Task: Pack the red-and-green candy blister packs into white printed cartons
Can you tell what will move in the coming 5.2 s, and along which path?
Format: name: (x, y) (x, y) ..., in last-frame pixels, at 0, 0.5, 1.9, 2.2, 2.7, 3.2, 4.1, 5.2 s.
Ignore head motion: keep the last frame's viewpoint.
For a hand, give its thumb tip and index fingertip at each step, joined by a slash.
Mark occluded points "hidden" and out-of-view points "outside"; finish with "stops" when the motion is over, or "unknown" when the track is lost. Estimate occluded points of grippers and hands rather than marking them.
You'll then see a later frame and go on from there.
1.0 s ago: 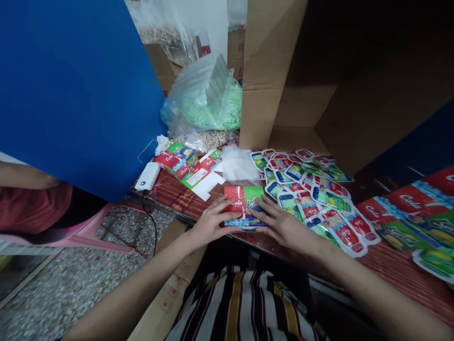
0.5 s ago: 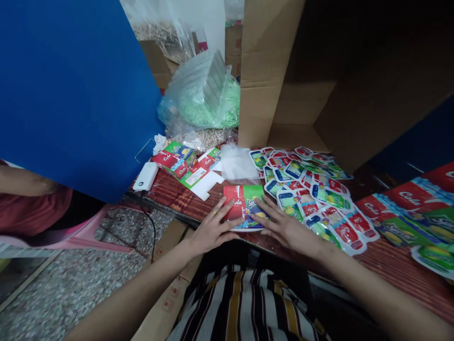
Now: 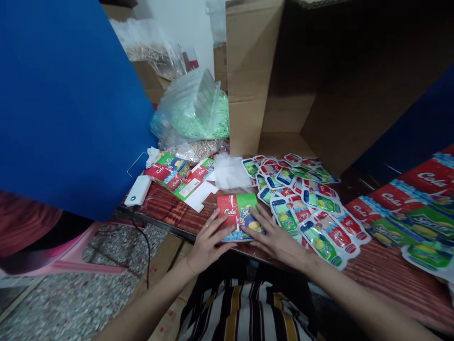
red-and-green Cola/Sprite printed carton: (238, 217) (240, 215) (240, 214) (240, 212) (246, 208) (248, 213) stops
clear plastic bag: (232, 173) (232, 173) (232, 173) (232, 173) (232, 173) (232, 173) (228, 170) (245, 146)
left hand: (230, 242)/(234, 227) (228, 242)/(228, 238) (228, 238)/(226, 239) (230, 234)/(226, 233) unknown
right hand: (255, 240)/(242, 226) (251, 246)/(230, 234) (257, 226)/(264, 208) (254, 226)/(264, 208) (251, 229)/(268, 207) (263, 237)/(279, 213) (239, 188)/(240, 182) (262, 129)/(263, 134)

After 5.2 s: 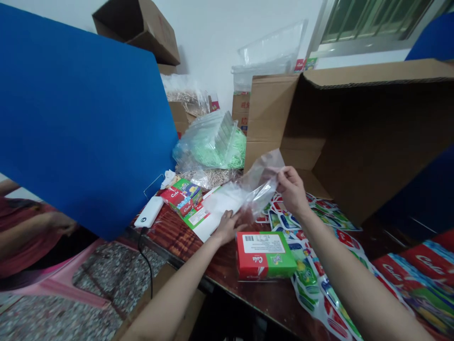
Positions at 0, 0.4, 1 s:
clear plastic bag: (260, 183) (292, 189) (338, 203)
left hand: (246, 226)/(242, 215) (250, 200)/(234, 184) (262, 189)/(257, 189)
right hand: (280, 172)/(280, 176) (328, 182)/(325, 183) (404, 208)/(388, 213)

